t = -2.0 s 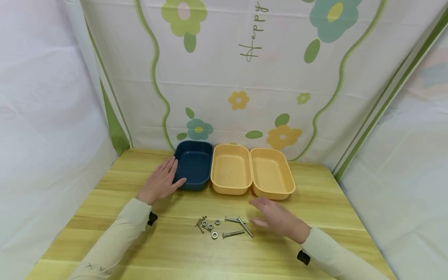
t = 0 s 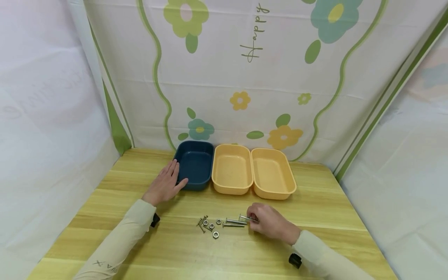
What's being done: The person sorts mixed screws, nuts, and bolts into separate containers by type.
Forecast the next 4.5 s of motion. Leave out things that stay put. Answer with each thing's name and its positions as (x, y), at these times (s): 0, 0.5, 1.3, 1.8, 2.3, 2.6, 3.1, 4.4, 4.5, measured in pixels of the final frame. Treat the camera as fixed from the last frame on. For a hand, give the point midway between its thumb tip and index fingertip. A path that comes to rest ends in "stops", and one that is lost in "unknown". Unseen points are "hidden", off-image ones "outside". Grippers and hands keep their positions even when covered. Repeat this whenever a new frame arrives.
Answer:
long silver bolt: (247, 219) (247, 210) (237, 181) (219, 171) (202, 168) (198, 169) (196, 173) (202, 167) (202, 167)
right hand: (251, 224) (251, 214) (241, 184) (222, 174) (205, 172) (199, 172) (200, 168) (239, 196) (240, 202)

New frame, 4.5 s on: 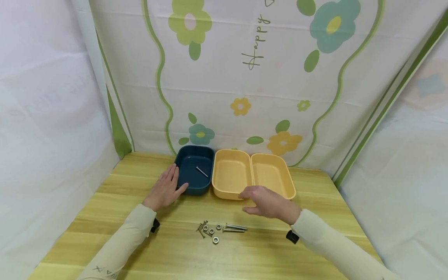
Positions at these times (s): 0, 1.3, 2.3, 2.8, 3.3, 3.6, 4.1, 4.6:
long silver bolt: (236, 226) (234, 225) (239, 215) (240, 205) (229, 191) (221, 183) (207, 174) (199, 172)
right hand: (241, 207) (238, 227) (245, 220) (246, 210) (234, 195) (226, 186) (212, 178) (201, 176)

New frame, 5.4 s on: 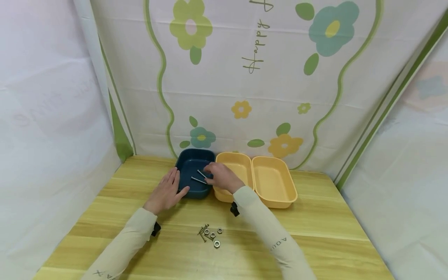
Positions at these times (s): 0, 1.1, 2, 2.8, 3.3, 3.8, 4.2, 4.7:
long silver bolt: (238, 228) (238, 228) (238, 228) (242, 211) (243, 215) (241, 210) (237, 202) (226, 190)
right hand: (203, 177) (238, 192) (246, 213) (245, 217) (248, 220) (246, 215) (242, 205) (230, 193)

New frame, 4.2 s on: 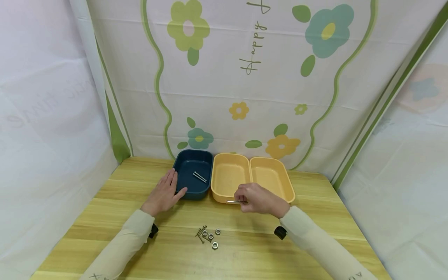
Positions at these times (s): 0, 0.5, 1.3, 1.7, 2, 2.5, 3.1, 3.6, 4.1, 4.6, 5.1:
long silver bolt: (235, 202) (224, 190) (202, 179) (196, 179) stops
right hand: (240, 206) (228, 194) (207, 183) (197, 182) (196, 180) (206, 176) (232, 178) (245, 185) (247, 188) (248, 190) unknown

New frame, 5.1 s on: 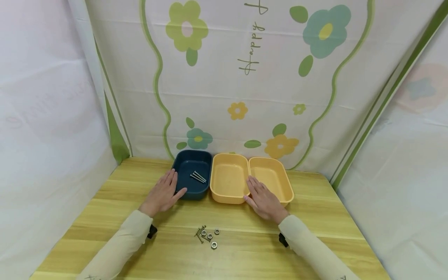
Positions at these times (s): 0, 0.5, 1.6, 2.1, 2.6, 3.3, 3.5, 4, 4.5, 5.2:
small dark screw: (197, 232) (197, 232) (197, 232) (197, 232) (197, 227) (200, 218) (201, 213) (206, 199) (213, 188) (223, 177)
left hand: (179, 183) (186, 192) (193, 230) (195, 233) (195, 229) (197, 223) (199, 218) (204, 203) (212, 191) (222, 180)

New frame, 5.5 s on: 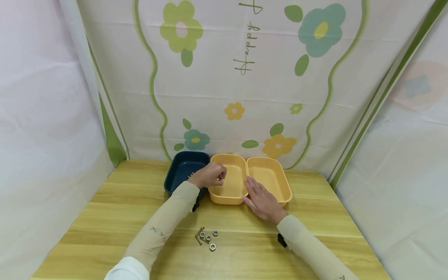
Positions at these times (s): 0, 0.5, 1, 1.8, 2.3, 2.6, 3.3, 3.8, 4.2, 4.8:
small dark screw: (198, 241) (198, 241) (198, 241) (198, 241) (198, 241) (198, 241) (199, 237) (201, 231) (204, 217) (206, 204)
left hand: (222, 181) (224, 178) (216, 180) (198, 215) (197, 231) (198, 233) (198, 234) (200, 233) (203, 222) (204, 209)

